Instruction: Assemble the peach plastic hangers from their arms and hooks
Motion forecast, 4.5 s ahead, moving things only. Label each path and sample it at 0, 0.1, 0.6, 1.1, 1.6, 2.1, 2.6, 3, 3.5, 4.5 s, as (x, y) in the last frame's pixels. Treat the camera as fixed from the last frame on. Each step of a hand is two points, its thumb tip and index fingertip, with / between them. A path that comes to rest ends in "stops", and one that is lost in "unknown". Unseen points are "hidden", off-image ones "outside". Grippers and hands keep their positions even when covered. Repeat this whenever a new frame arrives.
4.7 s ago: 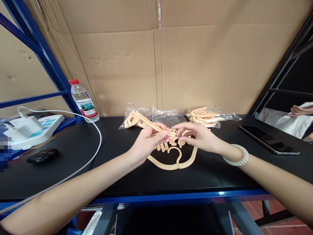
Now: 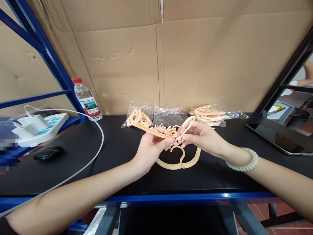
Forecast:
peach plastic hanger arm: (154, 133) (153, 134) (155, 135) (156, 137) (154, 135) (152, 138) (153, 127) (140, 118) (141, 119) (156, 133)
peach plastic hanger hook: (186, 126) (185, 127) (185, 128) (185, 128) (186, 127) (187, 129) (165, 121) (152, 112) (152, 113) (171, 124)
left hand: (176, 139)/(170, 137) (177, 141)/(171, 138) (178, 142)/(173, 140) (179, 145)/(174, 143) (177, 142)/(172, 140) (179, 144)/(173, 142) (174, 134)/(169, 132) (161, 122)/(153, 123) (162, 124)/(153, 125) (179, 140)/(174, 137)
right hand: (181, 138)/(181, 135) (181, 139)/(180, 137) (179, 139)/(179, 139) (177, 140)/(182, 140) (178, 140)/(183, 138) (178, 141)/(182, 141) (175, 127)/(177, 128) (168, 128)/(167, 129) (161, 137)/(163, 139) (194, 121)/(193, 118)

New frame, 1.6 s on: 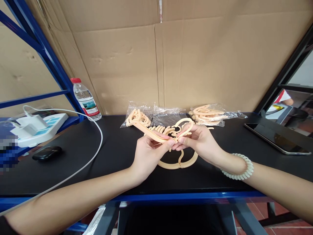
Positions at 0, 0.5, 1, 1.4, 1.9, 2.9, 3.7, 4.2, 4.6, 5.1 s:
peach plastic hanger arm: (152, 134) (150, 138) (152, 127) (138, 118) (139, 119) (154, 133) (152, 134) (148, 146) (149, 137) (151, 138)
peach plastic hanger hook: (184, 127) (185, 129) (164, 121) (151, 112) (151, 113) (169, 123) (167, 128) (169, 148) (166, 141) (167, 142)
peach plastic hanger arm: hidden hidden hidden hidden hidden (192, 125) (201, 127) (214, 136) (213, 134) (207, 133)
left hand: (176, 141)/(170, 139) (177, 143)/(171, 142) (173, 133)/(167, 132) (159, 122)/(151, 123) (161, 124)/(151, 125) (177, 140)/(172, 137) (177, 140)/(175, 139) (176, 143)/(178, 144) stops
right hand: (176, 139)/(182, 138) (176, 141)/(181, 141) (174, 126)/(175, 128) (167, 128)/(165, 129) (160, 137)/(162, 139) (192, 120)/(192, 118) (182, 139)/(180, 136) (183, 141)/(182, 138) (184, 142)/(181, 140) (179, 145)/(179, 142)

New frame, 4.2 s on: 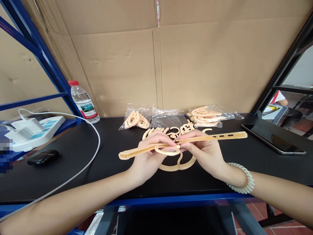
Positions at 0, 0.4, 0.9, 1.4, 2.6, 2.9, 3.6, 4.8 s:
peach plastic hanger arm: (147, 149) (147, 140) (150, 141) (149, 136) (152, 137) (149, 138) (153, 138) (163, 173)
peach plastic hanger hook: (167, 151) (165, 143) (166, 144) (165, 140) (165, 139) (165, 138) (168, 130) (177, 154)
peach plastic hanger arm: (211, 138) (211, 136) (204, 135) (207, 133) (203, 135) (203, 135) (196, 130) (200, 166)
left hand: (174, 146)/(176, 147) (175, 145)/(174, 146) (176, 147)/(175, 147) (175, 149)/(173, 147) (174, 151)/(171, 148) (174, 146)/(172, 145) (178, 144)/(174, 142) (159, 170)/(158, 169)
right hand: (182, 143)/(180, 140) (182, 145)/(180, 142) (178, 147)/(177, 144) (181, 147)/(179, 145) (178, 149)/(175, 147) (175, 146)/(174, 144) (176, 141)/(177, 142) (202, 157)/(205, 156)

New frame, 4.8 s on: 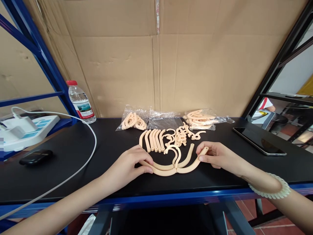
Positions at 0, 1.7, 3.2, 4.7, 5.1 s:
left hand: (155, 170)/(154, 169) (146, 172)/(151, 165) (146, 170)/(150, 162) (152, 151)/(155, 145) (157, 134)/(159, 135)
right hand: (196, 157)/(198, 156) (241, 140)/(256, 141) (268, 144)/(264, 132) (239, 128)/(235, 122) (180, 131)/(175, 133)

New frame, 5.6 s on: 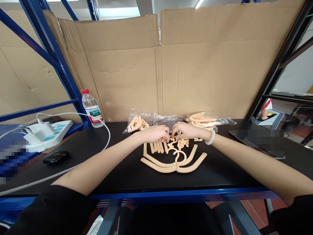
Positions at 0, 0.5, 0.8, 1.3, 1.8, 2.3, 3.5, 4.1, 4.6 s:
peach plastic hanger arm: (165, 143) (160, 132) (155, 125) (157, 137) (158, 138) (158, 138) (152, 139) (154, 145) (155, 146)
peach plastic hanger hook: (174, 136) (173, 130) (180, 128) (180, 132) (178, 127) (176, 128) (181, 128) (178, 132) (180, 134)
left hand: (164, 140)/(167, 143) (166, 132)/(167, 134) (157, 123)/(156, 123) (161, 133)/(161, 137) (175, 143)/(162, 140) (174, 143)/(161, 142) (170, 144)/(167, 140) (171, 150)/(170, 146) (174, 151)/(173, 148)
right hand: (176, 139)/(173, 140) (174, 130)/(173, 131) (181, 129)/(182, 131) (181, 135)/(178, 132) (178, 136)/(170, 142) (173, 142)/(175, 142) (179, 139)/(177, 142) (177, 144)/(178, 147) (176, 144)/(180, 148)

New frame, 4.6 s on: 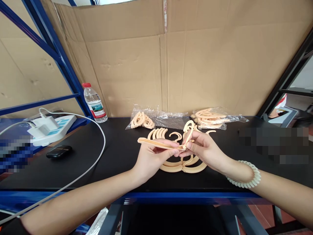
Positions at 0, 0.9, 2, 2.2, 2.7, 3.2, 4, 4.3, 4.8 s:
peach plastic hanger arm: (159, 144) (151, 132) (144, 135) (146, 136) (146, 136) (144, 136) (137, 133) (139, 134) (145, 137)
peach plastic hanger hook: (189, 131) (186, 124) (163, 120) (165, 121) (165, 121) (163, 121) (156, 115) (159, 117) (164, 121)
peach plastic hanger arm: (164, 133) (164, 133) (164, 133) (164, 133) (164, 133) (164, 133) (161, 139) (176, 118) (189, 127)
left hand: (181, 150)/(179, 147) (169, 134)/(166, 134) (171, 136)/(168, 135) (172, 137)/(169, 136) (171, 136)/(169, 135) (169, 134)/(168, 133) (164, 129)/(162, 128) (166, 132)/(164, 129) (172, 137)/(170, 136)
right hand: (183, 142)/(187, 146) (189, 125)/(185, 124) (192, 134)/(188, 136) (192, 135)/(188, 139) (190, 135)/(187, 137) (173, 136)/(169, 139) (162, 139)/(163, 142) (182, 114)/(181, 114) (192, 118)/(196, 117)

